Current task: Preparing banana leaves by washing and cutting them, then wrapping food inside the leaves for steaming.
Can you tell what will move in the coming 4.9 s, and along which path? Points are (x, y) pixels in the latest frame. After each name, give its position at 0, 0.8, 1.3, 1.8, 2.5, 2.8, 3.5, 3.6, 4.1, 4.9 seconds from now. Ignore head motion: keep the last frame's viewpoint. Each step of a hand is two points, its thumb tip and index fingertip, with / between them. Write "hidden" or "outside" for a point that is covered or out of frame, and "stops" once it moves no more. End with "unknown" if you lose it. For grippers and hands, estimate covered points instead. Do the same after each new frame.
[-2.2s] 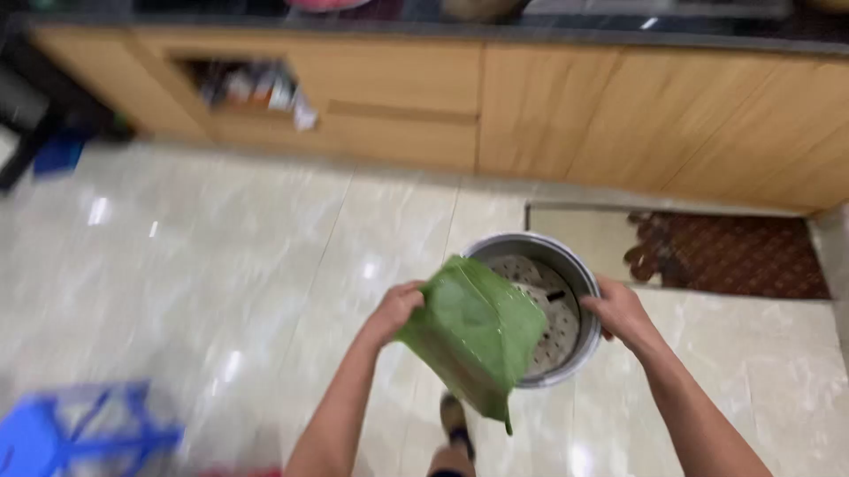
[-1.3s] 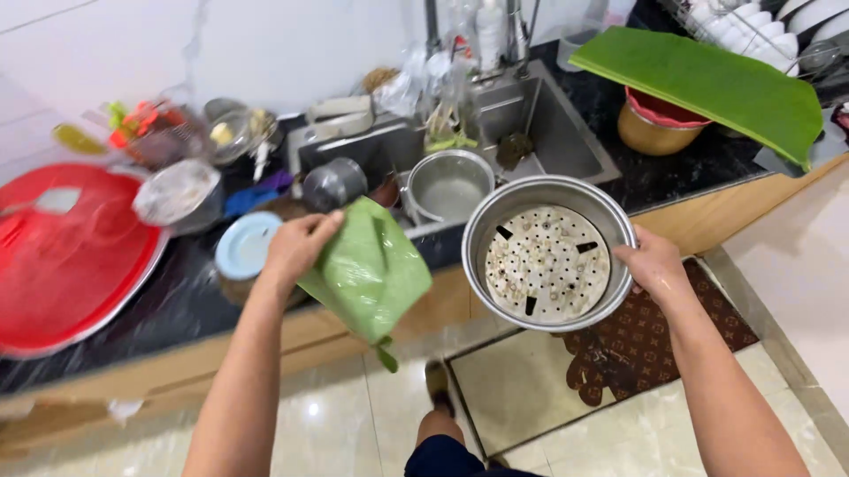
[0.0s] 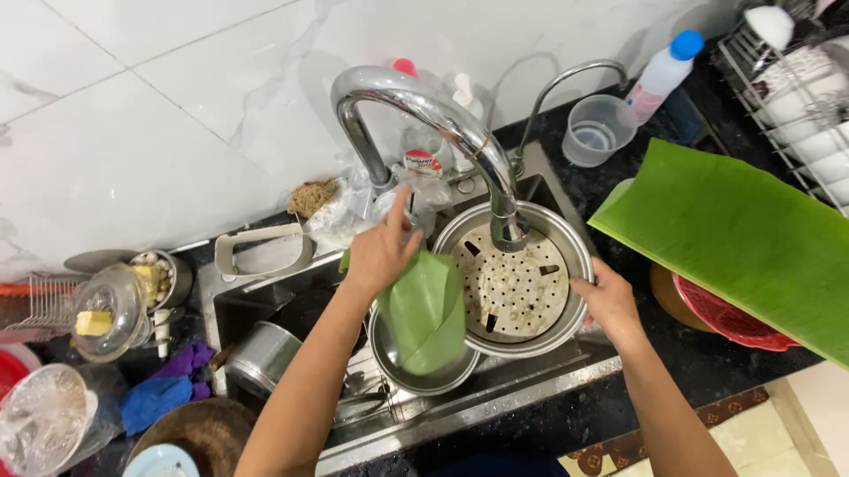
cut banana leaf pieces: (424, 310) (424, 314) (417, 312) (414, 310) (405, 297) (403, 291) (401, 286) (401, 280) (409, 262) (532, 322)
metal pot with perforated steamer insert: (512, 280) (507, 275) (503, 287) (501, 289) (502, 290) (501, 289) (499, 289) (499, 290) (498, 290) (447, 386)
chrome faucet lever: (411, 205) (418, 215) (417, 214) (417, 213) (416, 212) (417, 212) (413, 206) (412, 203) (406, 187) (404, 200)
left hand: (418, 236)/(403, 186) (416, 231)/(420, 208) (415, 226)/(418, 206) (414, 227)/(418, 207) (417, 220)/(416, 208) (420, 223)/(411, 210) (419, 217)/(406, 205) (417, 214)/(403, 202) (414, 196)/(397, 188) (432, 289)/(433, 288)
right hand: (573, 279)/(570, 268) (564, 273)/(562, 263) (557, 285)/(553, 280) (557, 287)/(552, 279) (558, 289)/(554, 274) (558, 288)/(554, 275) (556, 284)/(551, 274) (556, 285)/(551, 274) (553, 287)/(549, 275) (571, 318)/(565, 310)

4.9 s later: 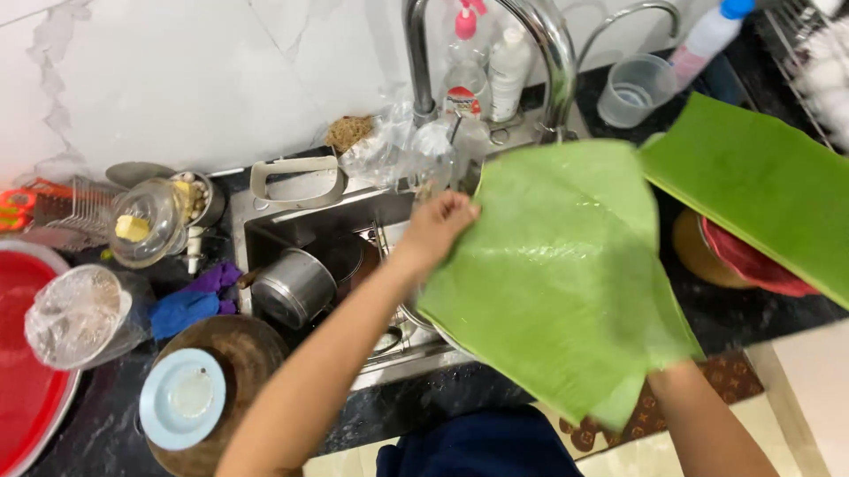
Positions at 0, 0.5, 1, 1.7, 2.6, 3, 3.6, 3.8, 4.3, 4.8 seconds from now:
cut banana leaf pieces: (557, 272) (603, 356) (603, 356) (603, 356) (603, 356) (603, 356) (603, 356) (603, 356) (603, 356) hidden
metal pot with perforated steamer insert: (458, 342) (534, 353) (542, 357) (565, 335) (565, 335) (565, 335) (565, 335) (565, 335) (565, 335) hidden
light blue small plate: (183, 397) (183, 397) (183, 397) (183, 397) (115, 448) (95, 432) stops
round wooden cutting board: (228, 384) (228, 384) (228, 384) (228, 384) (229, 392) (247, 388) (245, 395) (209, 345) (238, 145) (147, 98)
left hand: (476, 211)/(474, 214) (472, 335)/(475, 307) (479, 339)/(475, 307) (150, 357)/(137, 368) (89, 473)/(96, 473) outside (194, 475)/(198, 464) (133, 428)/(128, 408) (116, 143)/(90, 111) (125, 118)/(91, 83)
right hand: (593, 276)/(587, 270) (657, 367)/(649, 357) (729, 362)/(710, 350) (462, 296)/(454, 272) (220, 329)/(224, 315) (221, 322)/(229, 308) (179, 337)/(205, 311) (178, 277)/(196, 253) (352, 149)/(358, 151) (338, 183)/(343, 178)

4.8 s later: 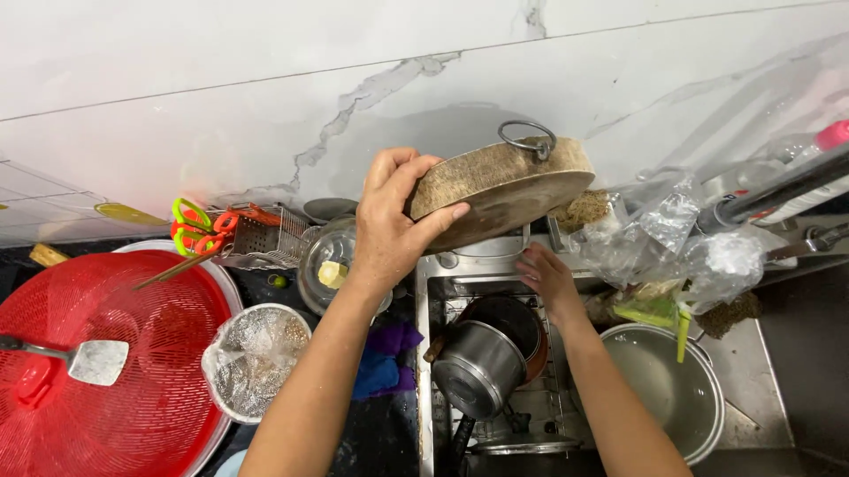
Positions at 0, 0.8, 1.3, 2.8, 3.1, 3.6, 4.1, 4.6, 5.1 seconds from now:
round wooden cutting board: (501, 193) (503, 192) (485, 206) stops
left hand: (462, 209)/(436, 162) (465, 190)/(453, 137) (455, 299)/(459, 260) outside outside outside outside outside outside
right hand: (538, 255)/(533, 246) (546, 252)/(551, 230) (498, 293)/(501, 243) outside outside outside outside outside outside

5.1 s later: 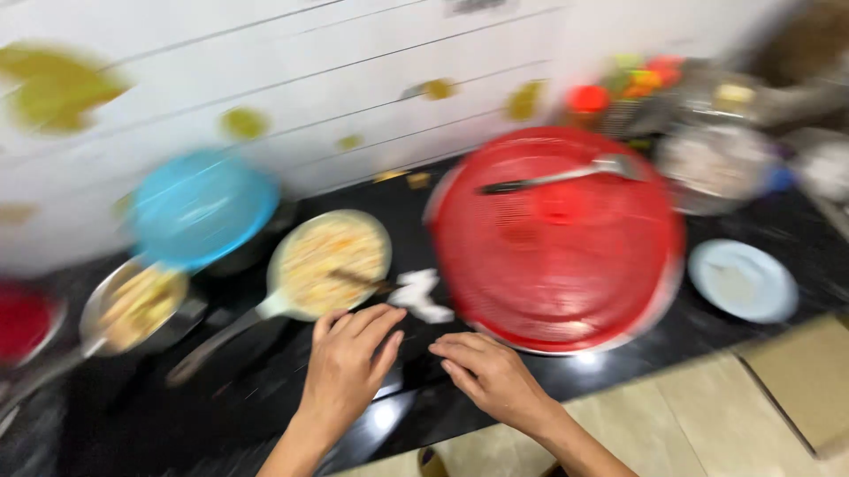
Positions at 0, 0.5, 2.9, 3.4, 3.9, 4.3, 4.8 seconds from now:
left hand: (398, 335)/(399, 313) outside unknown
right hand: (446, 364)/(436, 345) outside outside outside outside outside outside

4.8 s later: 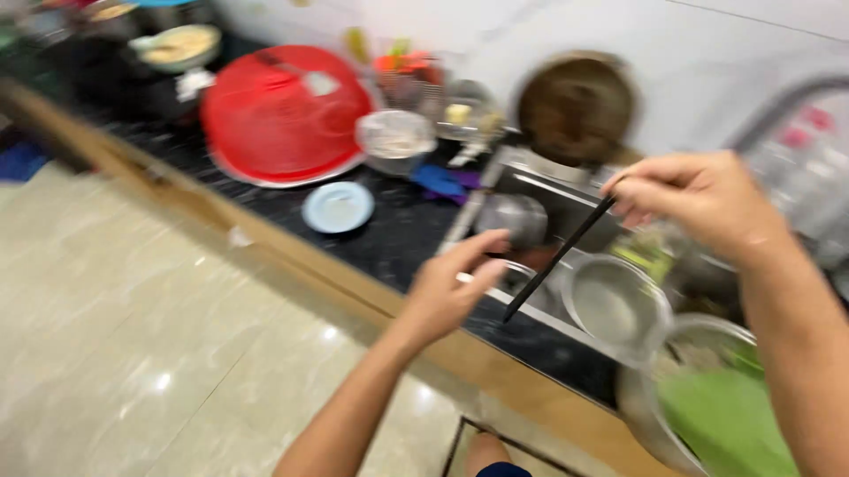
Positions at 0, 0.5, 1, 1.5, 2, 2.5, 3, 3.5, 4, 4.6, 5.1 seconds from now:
pair of black chopsticks: (560, 258) (302, 184) (136, 134) (86, 76) outside (102, 5) (95, 3) (104, 6) outside (98, 4) outside
left hand: (496, 267)/(501, 237) (261, 152)/(281, 160) (85, 111)/(103, 114) (51, 75)/(67, 88) (5, 44)/(16, 44) outside (45, 6)/outside stops
right hand: (632, 189)/(617, 187) (252, 119)/(251, 126) (83, 122)/(42, 102) (22, 54)/(7, 41) outside outside outside outside outside outside outside

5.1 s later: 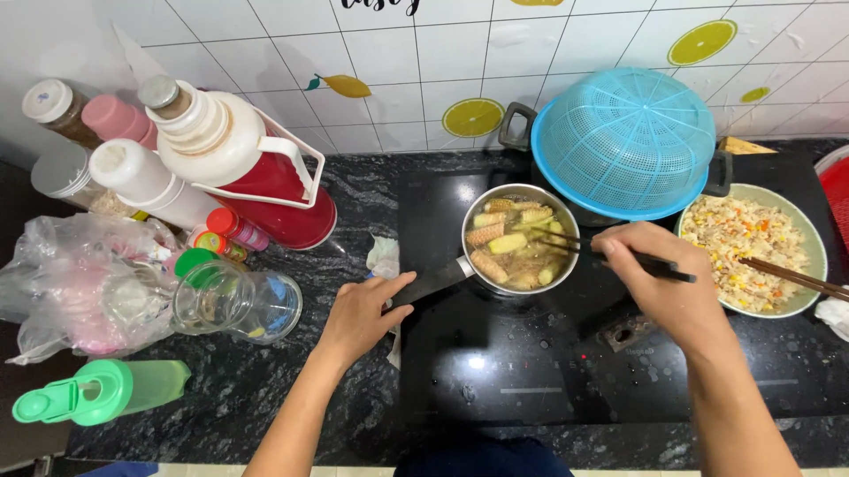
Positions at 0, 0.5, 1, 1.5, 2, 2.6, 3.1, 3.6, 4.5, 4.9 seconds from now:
pair of black chopsticks: (613, 256) (578, 265) (593, 266) (613, 262) (601, 269) (622, 246) (597, 257) (579, 268) (488, 251) (496, 278)
left hand: (410, 311)/(412, 276) (412, 310)/(415, 278) (399, 308)/(399, 274) (340, 332)/(343, 310) (323, 363)/(323, 345) (321, 369)/(326, 367) (333, 365)/(339, 354) (334, 368)/(342, 357) (334, 385)/(335, 368) (364, 379)/(367, 380)
right hand: (603, 247)/(598, 245) (574, 257)/(572, 251) (587, 257)/(582, 252) (607, 258)/(602, 251) (601, 258)/(595, 257) (638, 219)/(620, 230) (602, 239)/(591, 244) (579, 253)/(572, 255) (502, 306)/(479, 267) (575, 361)/(564, 323)

